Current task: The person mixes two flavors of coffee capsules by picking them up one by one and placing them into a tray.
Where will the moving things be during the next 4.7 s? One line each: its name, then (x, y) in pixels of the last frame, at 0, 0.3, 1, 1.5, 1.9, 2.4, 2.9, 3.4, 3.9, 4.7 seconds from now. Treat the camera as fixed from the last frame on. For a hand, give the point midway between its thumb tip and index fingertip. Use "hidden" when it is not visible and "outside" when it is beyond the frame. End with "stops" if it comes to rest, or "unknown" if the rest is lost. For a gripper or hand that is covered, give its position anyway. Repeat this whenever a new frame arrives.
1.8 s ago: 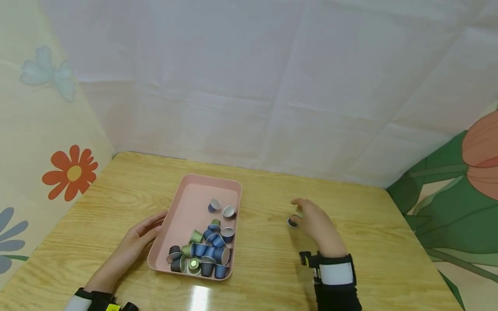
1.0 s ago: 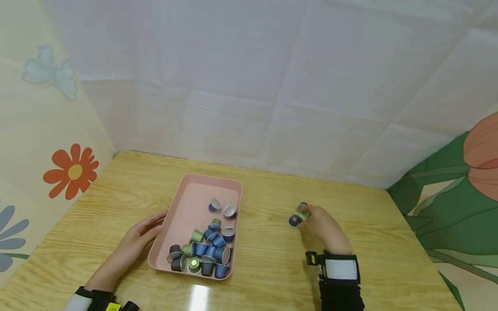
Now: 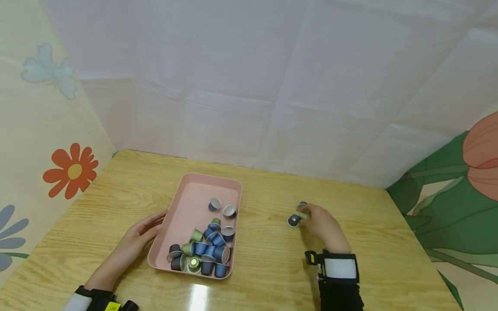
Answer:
green coffee capsule: (302, 216) (301, 213) (283, 212) (272, 216) (254, 222) (226, 234) (216, 243) (212, 245) (208, 238) (211, 238)
right hand: (310, 218) (309, 213) (290, 213) (276, 217) (261, 225) (237, 237) (225, 246) (221, 248) (223, 246) (235, 234)

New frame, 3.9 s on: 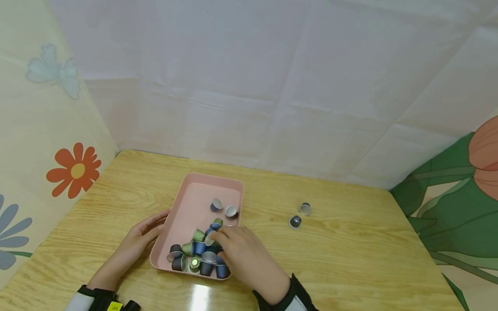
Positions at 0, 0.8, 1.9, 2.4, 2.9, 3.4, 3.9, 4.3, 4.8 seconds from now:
right hand: (224, 247) (237, 235) (275, 213) (291, 212) (302, 213) (301, 217) stops

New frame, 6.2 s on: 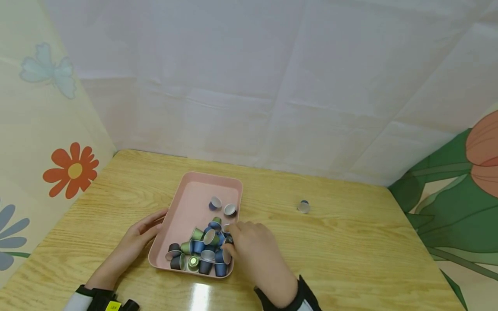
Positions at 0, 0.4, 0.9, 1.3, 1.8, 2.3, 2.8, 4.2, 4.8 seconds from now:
dark gray coffee capsule: (229, 240) (216, 252) (213, 255) (207, 254) stops
right hand: (235, 241) (223, 252) (225, 250) (224, 250) (216, 248) (248, 230) (286, 207) (313, 211) (310, 210)

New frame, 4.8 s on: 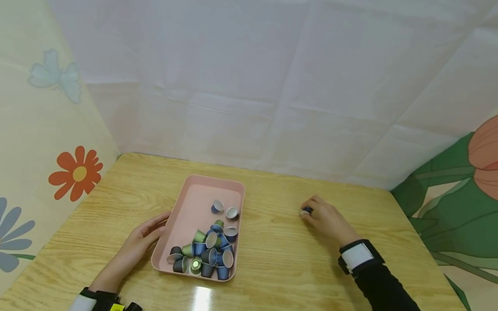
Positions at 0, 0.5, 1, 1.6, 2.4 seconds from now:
blue coffee capsule: (307, 211) (294, 216) (274, 223) (245, 241) (212, 258)
right hand: (312, 213) (299, 220) (279, 226) (250, 243) (219, 259)

